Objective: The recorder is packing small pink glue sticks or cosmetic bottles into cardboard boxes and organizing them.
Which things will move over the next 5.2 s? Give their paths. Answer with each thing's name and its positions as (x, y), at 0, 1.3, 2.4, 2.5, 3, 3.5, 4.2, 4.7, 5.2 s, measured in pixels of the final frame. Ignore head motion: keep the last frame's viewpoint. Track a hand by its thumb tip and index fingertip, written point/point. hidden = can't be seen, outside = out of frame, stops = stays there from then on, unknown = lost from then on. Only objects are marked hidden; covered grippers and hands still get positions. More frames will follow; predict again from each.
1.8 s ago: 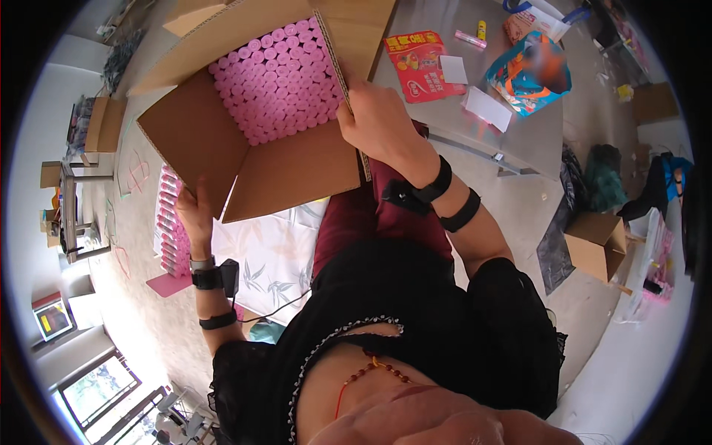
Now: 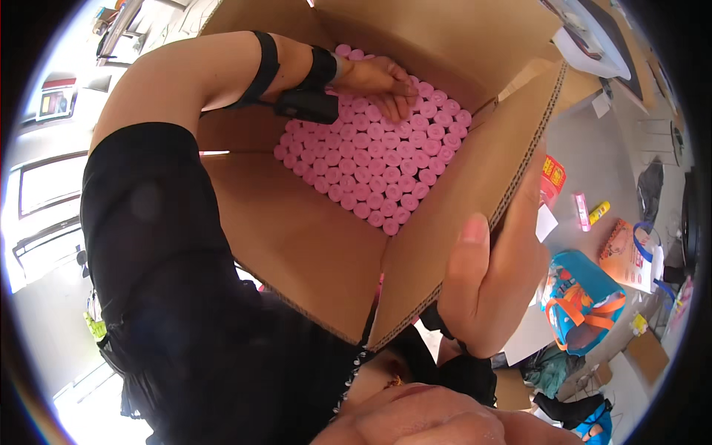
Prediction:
open cardboard box of pink tubes: (373, 156) (357, 169) (366, 168) (368, 167) (360, 175) (363, 173) (351, 184) stops
left hand: (416, 92)/(409, 106) (385, 92)/(376, 105) (356, 70)/(350, 81) (358, 73)/(353, 83) (366, 66)/(364, 73) (342, 90)/(342, 96) (323, 96)/(318, 98) (298, 131)/(301, 135) (286, 154)/(287, 153)
right hand: (485, 222)/(529, 140) (487, 214)/(524, 139) (494, 218)/(533, 137) (501, 224)/(536, 139) (492, 214)/(529, 135) (491, 211)/(525, 136) (498, 212)/(528, 135) (493, 208)/(515, 134) (487, 207)/(509, 138)

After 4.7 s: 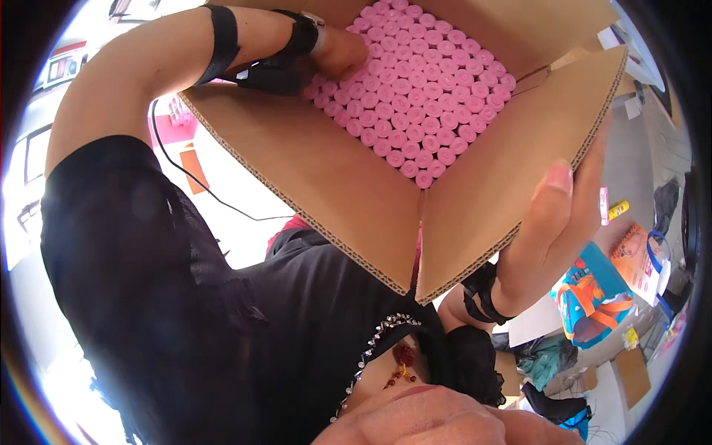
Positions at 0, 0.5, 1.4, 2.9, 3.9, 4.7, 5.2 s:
left hand: (328, 75)/(331, 79) (313, 98)/(314, 98) (331, 105)/(328, 114) (388, 96)/(381, 105) (368, 128)/(365, 135) (388, 136)/(386, 144) (427, 108)/(424, 116)
right hand: (557, 155)/(572, 92) (550, 154)/(565, 96) (566, 159)/(582, 96) (562, 152)/(567, 98) (567, 144)/(575, 93) (570, 150)/(576, 98) (555, 152)/(564, 98)

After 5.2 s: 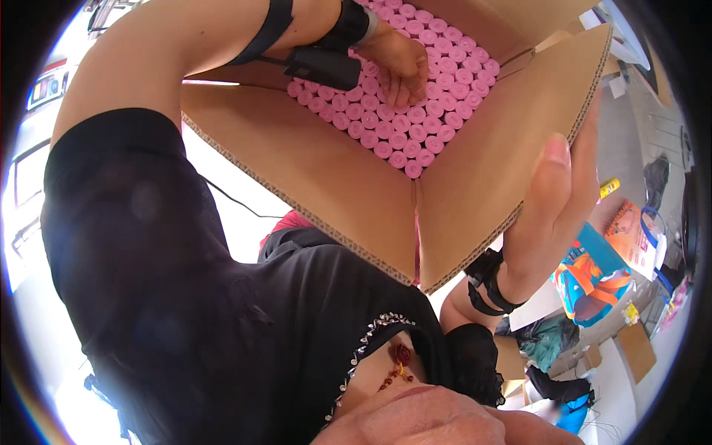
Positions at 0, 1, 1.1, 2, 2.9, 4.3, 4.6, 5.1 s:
open cardboard box of pink tubes: (397, 102) (396, 93) (387, 91) (400, 95) (393, 93) (385, 94) stops
left hand: (414, 98)/(412, 107) (435, 59)/(433, 73) (421, 60)/(420, 76) (450, 37)/(452, 54) (416, 73)/(454, 58) (418, 97)/(460, 89) (416, 93)/(461, 89) (442, 92)/(484, 92)
right hand: (552, 138)/(557, 83) (555, 135)/(593, 83) (554, 136)/(585, 82) (551, 148)/(569, 84) (552, 147)/(581, 84) (560, 148)/(590, 89) (554, 140)/(573, 83) (556, 136)/(578, 75)

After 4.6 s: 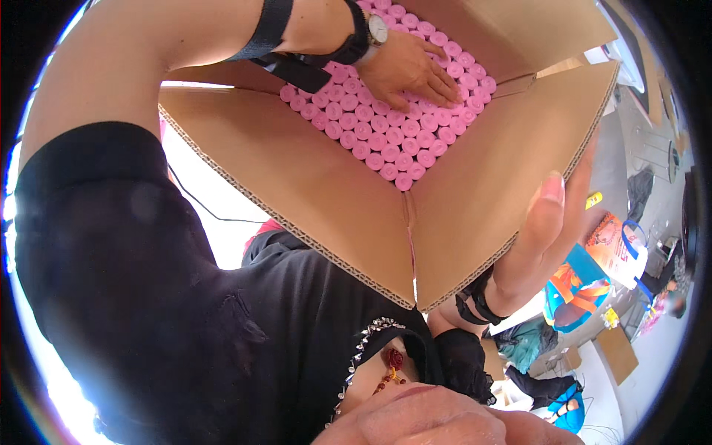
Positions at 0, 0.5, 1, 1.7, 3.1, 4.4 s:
open cardboard box of pink tubes: (392, 115) (393, 119) (396, 121) (404, 128) (400, 124) (403, 110)
left hand: (413, 105)/(457, 104) (438, 105)/(479, 108) (377, 126)/(415, 141) (352, 133)/(391, 151) (358, 162)/(389, 179) (410, 131)/(454, 132)
right hand: (555, 179)/(576, 120) (559, 177)/(583, 115) (561, 177)/(586, 131) (563, 178)/(584, 129) (552, 180)/(584, 127) (557, 186)/(568, 125)

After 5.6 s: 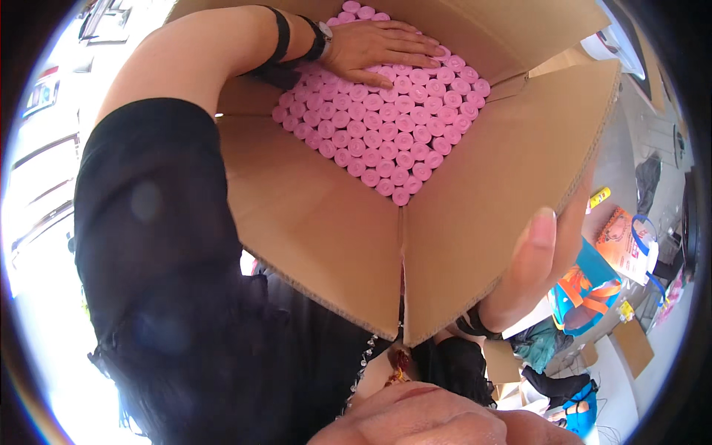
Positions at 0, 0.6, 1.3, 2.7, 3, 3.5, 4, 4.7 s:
open cardboard box of pink tubes: (384, 131) (384, 143) (387, 145) (378, 149) (365, 149) (358, 139) (349, 110) (378, 74)
left hand: (389, 85)/(432, 63) (334, 165)/(365, 181) (393, 148)/(439, 149) (347, 153)/(398, 154) (327, 150)/(359, 168) (340, 153)/(366, 171) unknown
right hand: (553, 203)/(588, 134) (543, 202)/(575, 136) (541, 210)/(587, 131) (536, 191)/(566, 118) (547, 193)/(576, 115) (533, 179)/(584, 113) (566, 101)/(584, 88) outside

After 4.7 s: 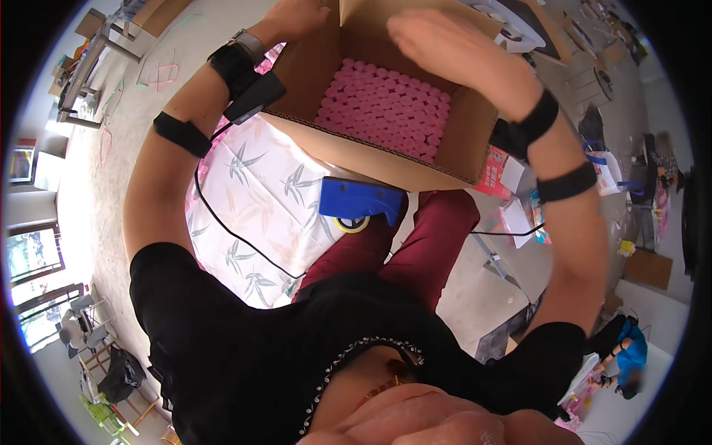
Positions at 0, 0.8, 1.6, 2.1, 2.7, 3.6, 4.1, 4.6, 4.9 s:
open cardboard box of pink tubes: (384, 102) (378, 99) (353, 98) (367, 90) (378, 86) (367, 101) (381, 91) (391, 90) (391, 95)
left hand: (320, 11)/(309, 17) (333, 11)/(327, 18) (326, 20)/(326, 18) (330, 26)/(325, 25) (338, 32)/(334, 32) (321, 13)/(314, 19) (326, 25)/(321, 23) (326, 19)/(316, 18) (324, 13)/(306, 13)
right hand: (418, 41)/(415, 30) (359, 92)/(360, 81) (332, 122)/(333, 118) unknown

